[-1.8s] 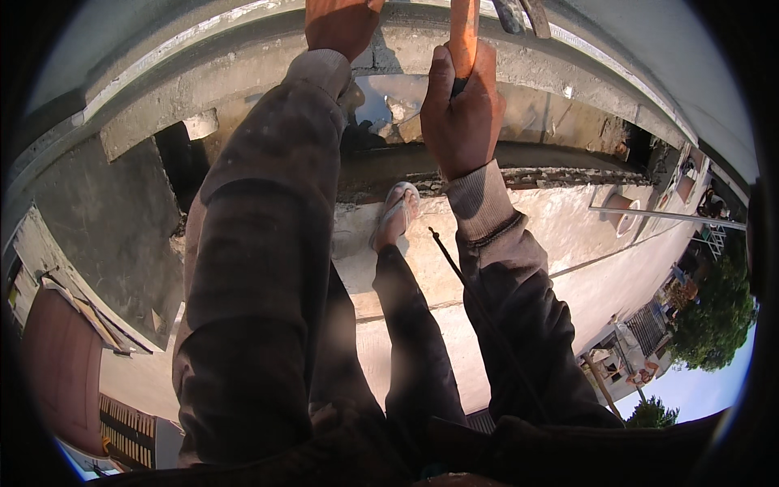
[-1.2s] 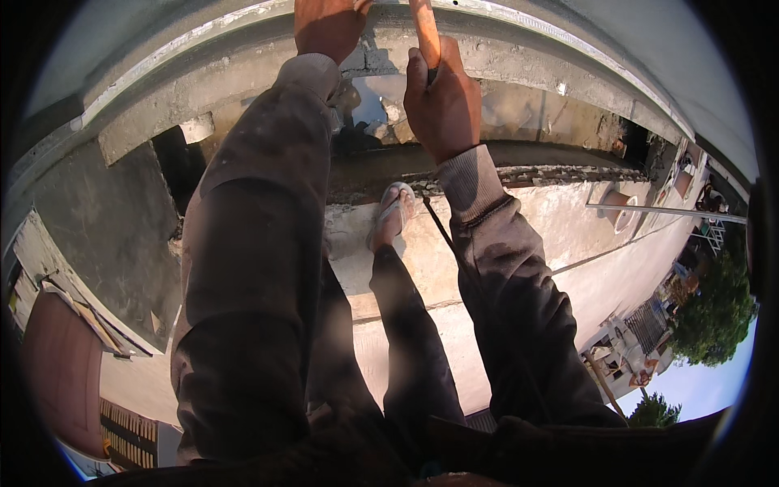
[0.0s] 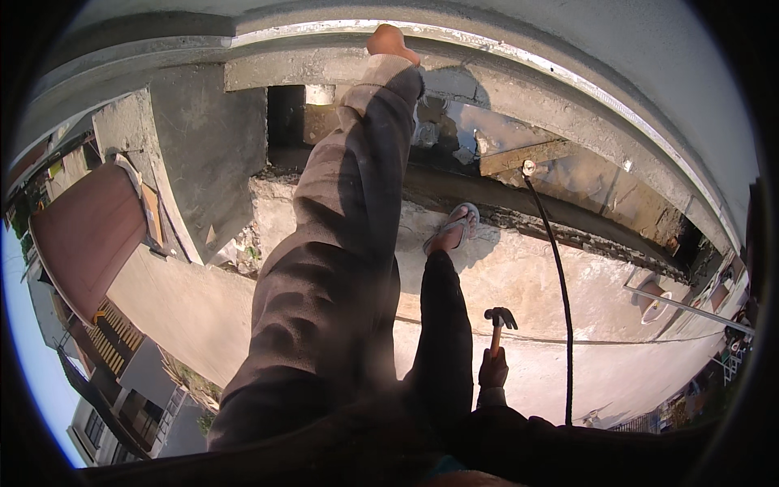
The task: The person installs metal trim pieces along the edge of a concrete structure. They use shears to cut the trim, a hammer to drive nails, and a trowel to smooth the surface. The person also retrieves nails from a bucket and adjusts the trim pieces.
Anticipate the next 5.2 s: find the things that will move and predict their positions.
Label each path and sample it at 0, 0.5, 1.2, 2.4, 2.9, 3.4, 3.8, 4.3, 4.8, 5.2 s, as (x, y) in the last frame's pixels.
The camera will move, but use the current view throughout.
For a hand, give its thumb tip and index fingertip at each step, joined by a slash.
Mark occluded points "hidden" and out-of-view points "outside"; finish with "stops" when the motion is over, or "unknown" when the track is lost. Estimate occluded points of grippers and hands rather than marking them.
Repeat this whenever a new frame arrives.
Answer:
claw hammer with orange handle: (497, 336) (485, 329) (448, 344) (406, 406) (423, 405) (472, 441) (530, 445) (600, 423) (652, 397) (682, 376)
left hand: (409, 54)/(403, 43) (366, 49)/(366, 45) (320, 190)/(323, 183) (384, 243)/(368, 239) (528, 324)/(529, 315) (626, 357)/(627, 340) (622, 383)/(619, 373) (651, 359)/(649, 348) (709, 337)/(707, 337) (691, 326)/(682, 326)
right hand: (485, 348)/(489, 352) (475, 342)/(480, 345) (440, 350)/(447, 354) (390, 388)/(401, 381) (411, 388)/(419, 386) (499, 413)/(499, 413) (528, 426)/(526, 427) (600, 410)/(599, 411) (650, 380)/(649, 380) (668, 376)/(666, 378)

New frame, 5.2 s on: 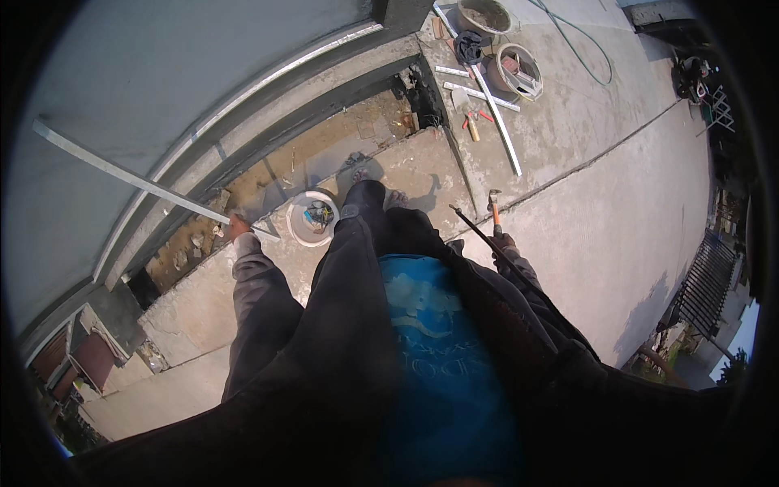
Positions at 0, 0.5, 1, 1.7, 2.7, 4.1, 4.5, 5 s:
claw hammer with orange handle: (495, 214) (485, 170) (466, 79) (464, 76) (469, 84) stops
left hand: (238, 206)/(244, 216) (285, 172)/(286, 167) (401, 112)/(399, 112) (476, 57)/(473, 56) (333, 235)/(327, 241) (511, 104)/(504, 104) (542, 34)/(536, 34) (595, 50)/(589, 51)
right hand: (487, 236)/(492, 241) (478, 191)/(489, 192) (469, 102)/(472, 96) (466, 98)/(471, 89) (486, 197)/(485, 192) (626, 133)/(626, 129) (604, 66)/(603, 61) outside

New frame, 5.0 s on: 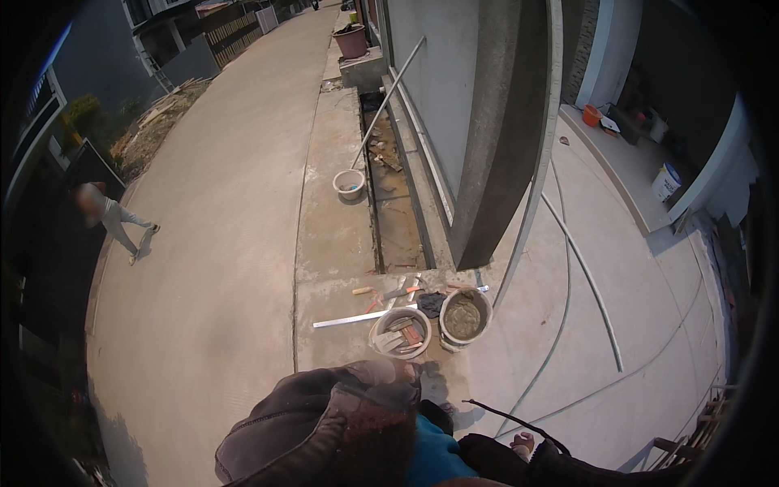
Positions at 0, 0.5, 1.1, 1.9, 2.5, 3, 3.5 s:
bucket of wet mortar: (464, 317) (464, 317) (464, 317) (465, 342) (538, 334) (533, 328) (533, 328)
thin metal rod: hidden hidden hidden hidden (427, 360) (421, 351) (450, 341)
left hand: (412, 377)/(412, 373) (418, 386)/(413, 381) (439, 427)/(425, 420) (427, 457)/(416, 454) (431, 381)/(425, 383) (424, 369)/(420, 368) (455, 364)/(454, 360)
right hand: (515, 429)/(521, 426) (511, 347)/(516, 341) (491, 345)/(499, 345) (480, 370)/(485, 366) (541, 356)/(538, 358) (474, 369)/(474, 364) (460, 379)/(456, 377)

